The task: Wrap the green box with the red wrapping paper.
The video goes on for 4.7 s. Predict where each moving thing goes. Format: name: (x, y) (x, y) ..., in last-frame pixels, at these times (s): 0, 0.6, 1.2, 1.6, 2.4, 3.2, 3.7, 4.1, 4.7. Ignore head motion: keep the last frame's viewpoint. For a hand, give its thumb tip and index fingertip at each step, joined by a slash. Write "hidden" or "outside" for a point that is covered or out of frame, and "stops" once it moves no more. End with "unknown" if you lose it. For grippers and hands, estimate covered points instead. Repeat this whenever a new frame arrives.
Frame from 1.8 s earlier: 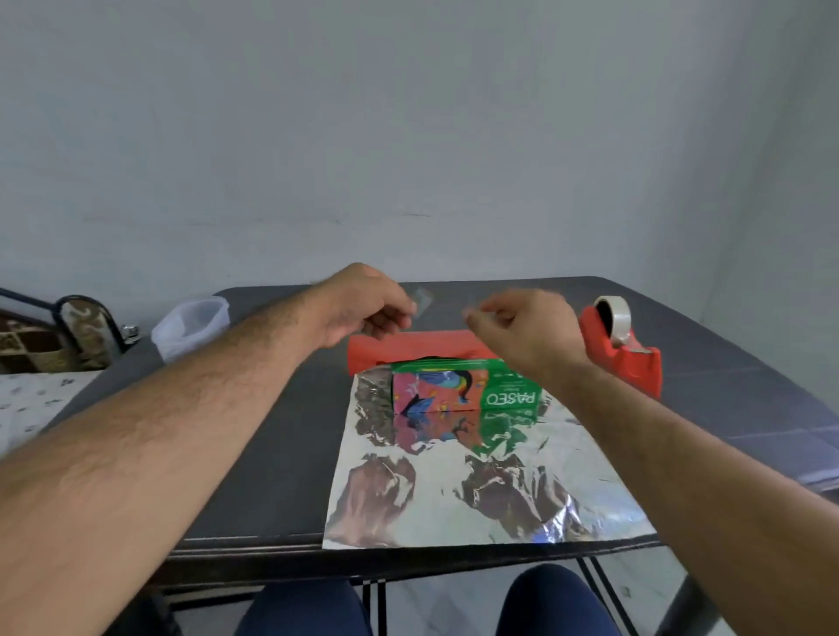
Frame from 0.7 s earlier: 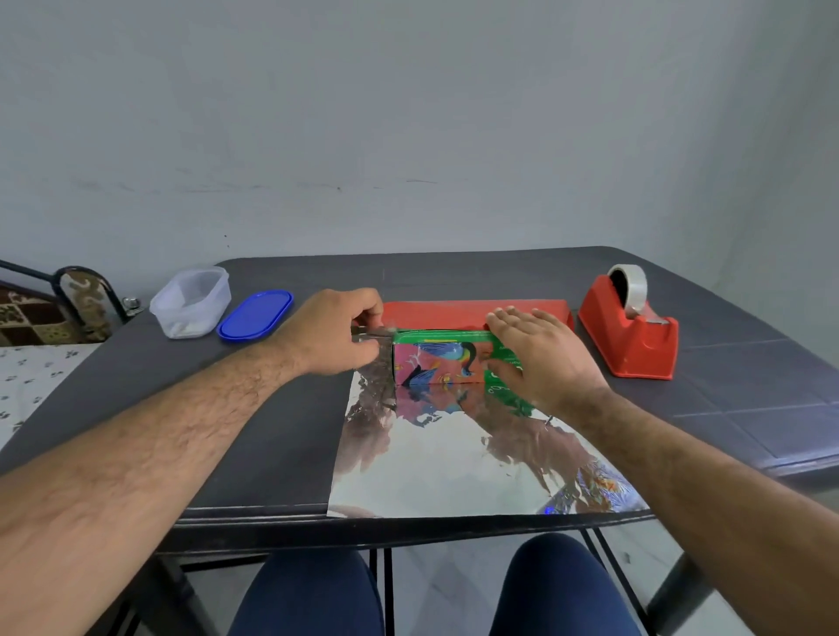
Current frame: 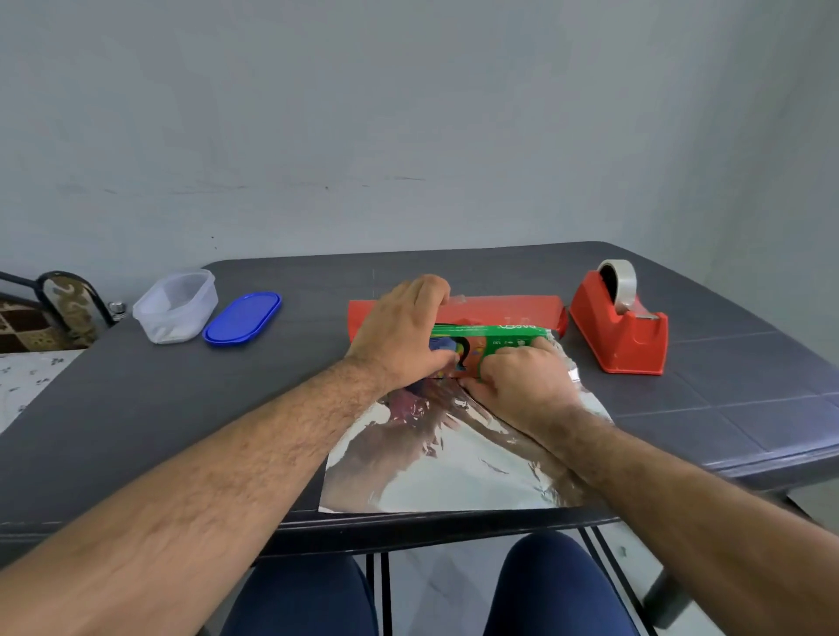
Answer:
green tissue box: (472, 349) (452, 348) (444, 350) (444, 351) (446, 351) (445, 352) (420, 371) (461, 331) (405, 330)
red foil wrapping paper: (459, 426) (457, 421) (454, 417) (454, 417) (453, 417) (455, 415) (450, 372) (409, 362) (407, 382)
piece of clear tape: (452, 299) (430, 266) (423, 271) (423, 315) (428, 327) hidden hidden hidden hidden
left hand: (455, 352)/(439, 305) (430, 314)/(416, 278) (412, 280)/(407, 285) (417, 315)/(404, 312) (414, 331)/(409, 321) (440, 312)/(441, 289) (431, 321)/(389, 310) (382, 295)/(394, 266) (375, 386)/(395, 305)
right hand: (462, 377)/(495, 387) (464, 351)/(466, 325) (468, 348)/(447, 324) (468, 351)/(449, 325) (465, 347)/(447, 327) (467, 347)/(444, 327) (478, 328)/(452, 316) (416, 330)/(428, 321) (433, 342)/(413, 329)

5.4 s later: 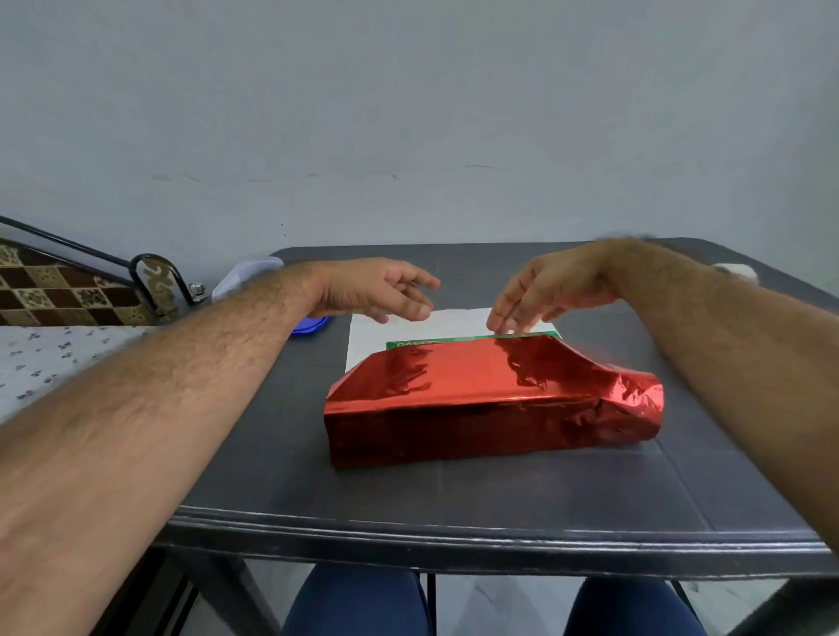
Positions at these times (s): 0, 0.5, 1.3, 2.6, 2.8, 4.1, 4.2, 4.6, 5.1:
green tissue box: (469, 340) (469, 340) (452, 347) (458, 344) (459, 345) hidden hidden hidden hidden
red foil wrapping paper: (485, 391) (485, 391) (484, 399) (483, 398) (482, 398) (492, 403) (491, 404) (493, 411) (483, 415)
left hand: (425, 323)/(437, 288) (438, 312)/(442, 316) (435, 363)/(452, 349) (417, 330)/(412, 328) (419, 324)/(419, 313) (414, 392)/(426, 392) (399, 397)/(424, 397) (385, 408)/(423, 399) (412, 439)/(410, 405)
right hand: (516, 335)/(494, 329) (488, 357)/(473, 349) (490, 395)/(470, 371) (483, 366)/(482, 342) (479, 367)/(486, 346) (591, 365)/(561, 363) (596, 371)/(564, 368) (564, 438)/(551, 373) (555, 420)/(535, 385)

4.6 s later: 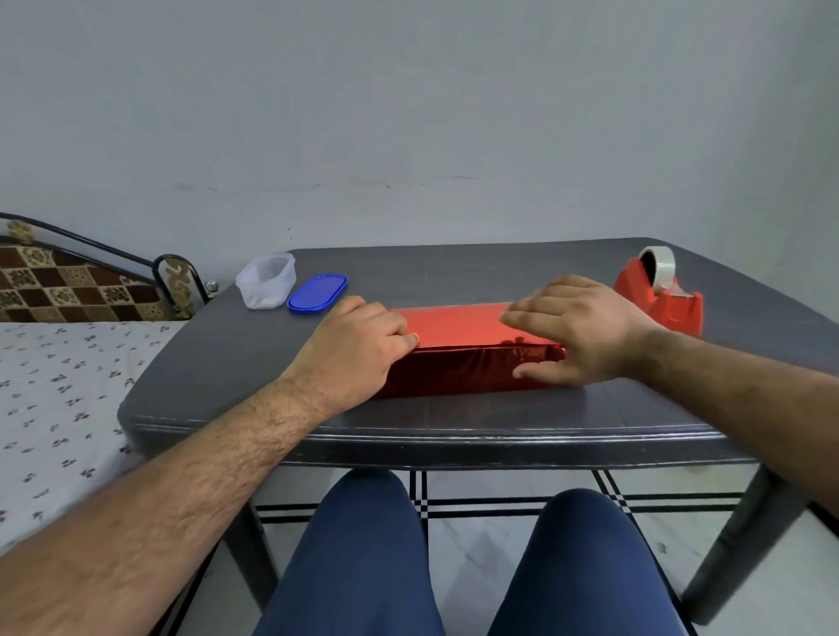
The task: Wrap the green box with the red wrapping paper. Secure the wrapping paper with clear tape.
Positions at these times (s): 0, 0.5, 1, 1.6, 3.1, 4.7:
red foil wrapping paper: (465, 348) (457, 350) (448, 343) (463, 333) (479, 308) (479, 311)
left hand: (383, 345)/(412, 337) (404, 357)/(402, 335) (393, 348)/(382, 344) (449, 340)/(447, 325) (464, 313)/(462, 303) (464, 313)/(462, 304)
right hand: (515, 359)/(507, 317) (513, 355)/(497, 328) (491, 350)/(479, 316) (495, 337)/(491, 324) unknown

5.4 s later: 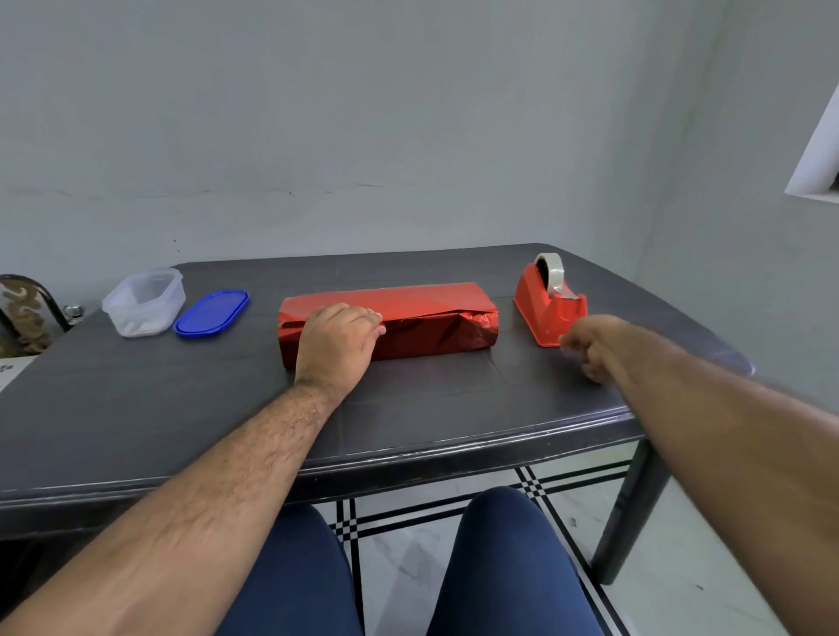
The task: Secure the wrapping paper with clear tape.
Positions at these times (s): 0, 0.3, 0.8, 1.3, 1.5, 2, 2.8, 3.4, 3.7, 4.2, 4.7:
piece of clear tape: (569, 351) (489, 280) (394, 312) (389, 316) (391, 317) (392, 321) (392, 322) hidden hidden hidden hidden
right hand: (560, 347)/(568, 345) (486, 282)/(491, 287) (388, 308)/(393, 313) (382, 311)/(421, 313) (386, 313)/(431, 311) (381, 318)/(424, 321) (387, 318)/(405, 337) (392, 314)/(390, 303) (409, 316)/(408, 317) (396, 320)/(418, 324) (414, 326)/(408, 310)

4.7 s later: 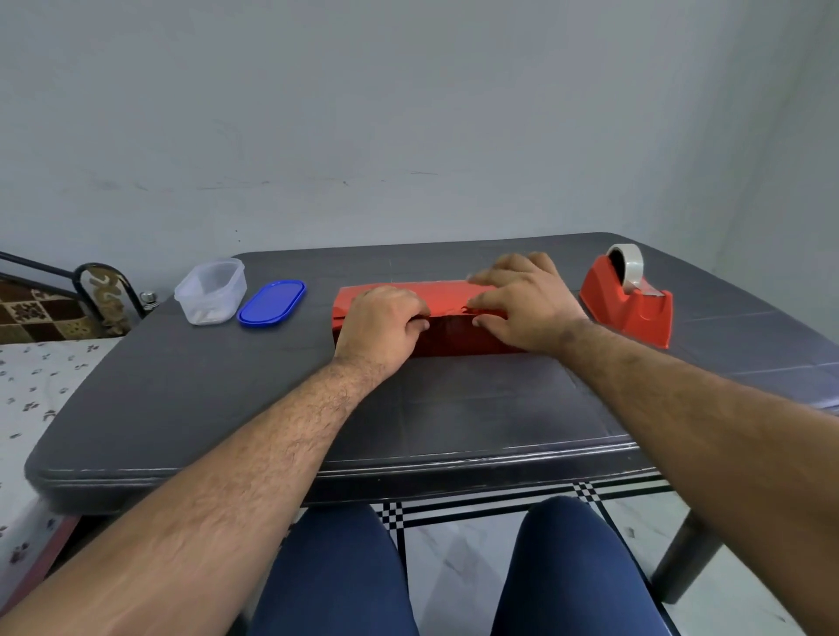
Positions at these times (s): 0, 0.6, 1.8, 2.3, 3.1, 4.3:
red foil wrapping paper: (448, 315) (449, 307) (468, 303) stops
piece of clear tape: hidden hidden hidden hidden (650, 304) (562, 227)
left hand: (424, 320)/(425, 313) (440, 325)/(466, 307) (508, 291)/(511, 289) (644, 308)/(625, 292) (645, 308)/(627, 308) (551, 233)/(550, 236)
right hand: (476, 324)/(470, 306) (483, 319)/(464, 296) (559, 264)/(565, 276) (655, 289)/(665, 282) (658, 301)/(666, 308) (565, 216)/(571, 222)

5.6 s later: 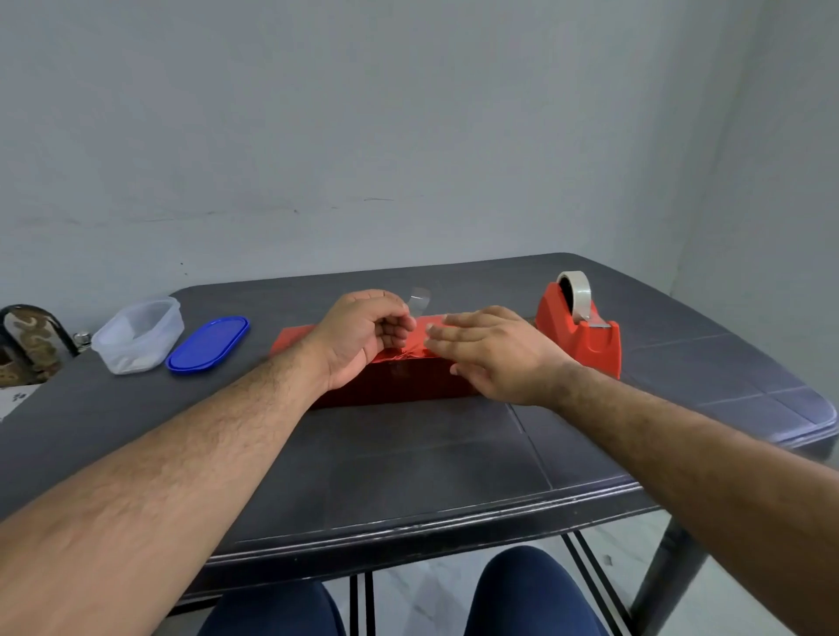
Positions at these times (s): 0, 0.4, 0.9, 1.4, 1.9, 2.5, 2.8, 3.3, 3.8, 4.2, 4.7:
piece of clear tape: (418, 302) (426, 316) (449, 346) (457, 349) (442, 318) (452, 348) (454, 354) (455, 355) (458, 355) (430, 352) (430, 352)
left hand: (404, 314)/(408, 317) (408, 324)/(412, 328) (440, 343)/(432, 339) (439, 353)/(431, 337) (427, 319)/(415, 315) (441, 348)/(432, 338) (442, 352)/(435, 343) (447, 352)/(428, 344) (439, 355)/(454, 353) (434, 366)/(423, 346) (400, 369)/(406, 330)
right hand: (457, 364)/(432, 341) (481, 359)/(456, 353) (477, 356)/(470, 349) (461, 331)/(471, 348) (488, 362)/(473, 354) (486, 361)/(472, 353) (475, 349)/(472, 358) (462, 340)/(474, 350) (482, 352)/(480, 352) (467, 359)/(468, 350) (440, 355)/(450, 347)

